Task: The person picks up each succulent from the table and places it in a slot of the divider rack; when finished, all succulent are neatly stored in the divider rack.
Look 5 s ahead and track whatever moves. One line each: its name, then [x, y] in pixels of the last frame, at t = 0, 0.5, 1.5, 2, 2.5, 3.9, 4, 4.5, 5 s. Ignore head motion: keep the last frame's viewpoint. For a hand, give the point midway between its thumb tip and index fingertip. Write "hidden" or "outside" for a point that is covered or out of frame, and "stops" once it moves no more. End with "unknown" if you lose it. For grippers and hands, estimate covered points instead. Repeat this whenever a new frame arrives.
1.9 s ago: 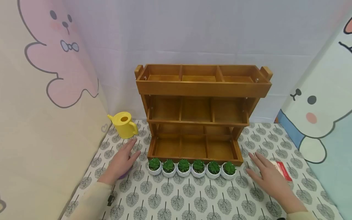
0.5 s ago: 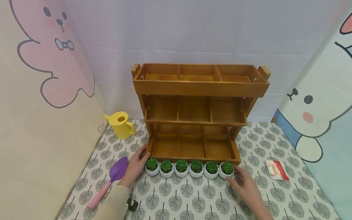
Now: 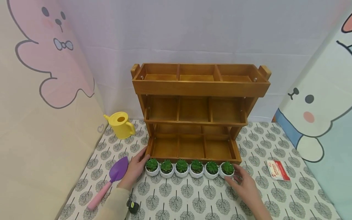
succulent in white pot: [227, 170] [227, 170] [227, 171] [228, 171] [228, 168] [223, 150] [223, 150] [220, 148] [217, 147]
right hand: [226, 169] [224, 168] [226, 171] [225, 171] [226, 168] [222, 150] [221, 149] [219, 147] [217, 147]

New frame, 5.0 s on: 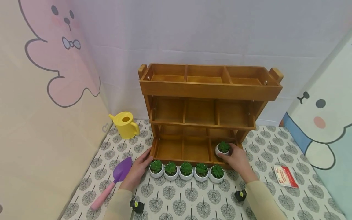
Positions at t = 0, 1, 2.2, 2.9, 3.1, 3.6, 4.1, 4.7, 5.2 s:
right hand: [222, 150] [222, 150] [225, 166] [218, 172] [218, 173] [215, 173] [215, 173] [217, 175] [219, 173]

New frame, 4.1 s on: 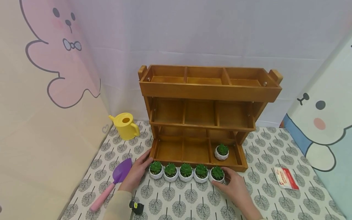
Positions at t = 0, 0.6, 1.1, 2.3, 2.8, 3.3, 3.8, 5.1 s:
succulent in white pot: [217, 175] [218, 176] [219, 175] [212, 156] [203, 151] [199, 149] [196, 149] [196, 150]
right hand: [215, 174] [216, 176] [219, 175] [211, 155] [203, 151] [200, 149] [196, 149] [195, 150]

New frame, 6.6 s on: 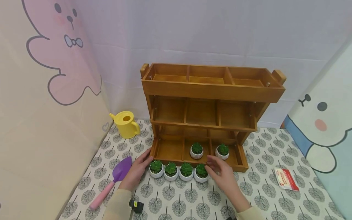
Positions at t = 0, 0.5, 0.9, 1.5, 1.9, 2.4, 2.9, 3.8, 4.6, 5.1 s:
succulent in white pot: [201, 173] [201, 173] [201, 173] [201, 173] [201, 173] [202, 174] [203, 175] [205, 174] [201, 162] [194, 152]
right hand: [205, 162] [204, 169] [202, 173] [200, 172] [200, 172] [200, 173] [201, 173] [204, 173] [200, 161] [193, 151]

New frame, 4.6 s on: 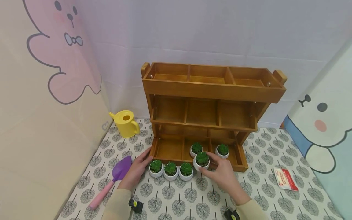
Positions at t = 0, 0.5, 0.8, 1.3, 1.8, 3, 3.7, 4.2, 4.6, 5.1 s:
succulent in white pot: [201, 161] [194, 151] [188, 149] [179, 145] [172, 143] [167, 146] stops
right hand: [200, 161] [193, 151] [187, 148] [179, 144] [171, 142] [166, 145] [167, 146] [169, 146] [174, 150] [179, 158]

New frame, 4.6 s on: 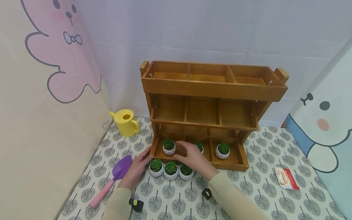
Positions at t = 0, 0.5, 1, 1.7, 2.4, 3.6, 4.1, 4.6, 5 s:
succulent in white pot: [186, 172] [186, 172] [186, 172] [186, 172] [185, 173] [187, 176] [188, 176] [187, 171] [187, 162]
right hand: [174, 149] [179, 157] [186, 166] [187, 171] [185, 173] [184, 175] [185, 174] [184, 170] [185, 161]

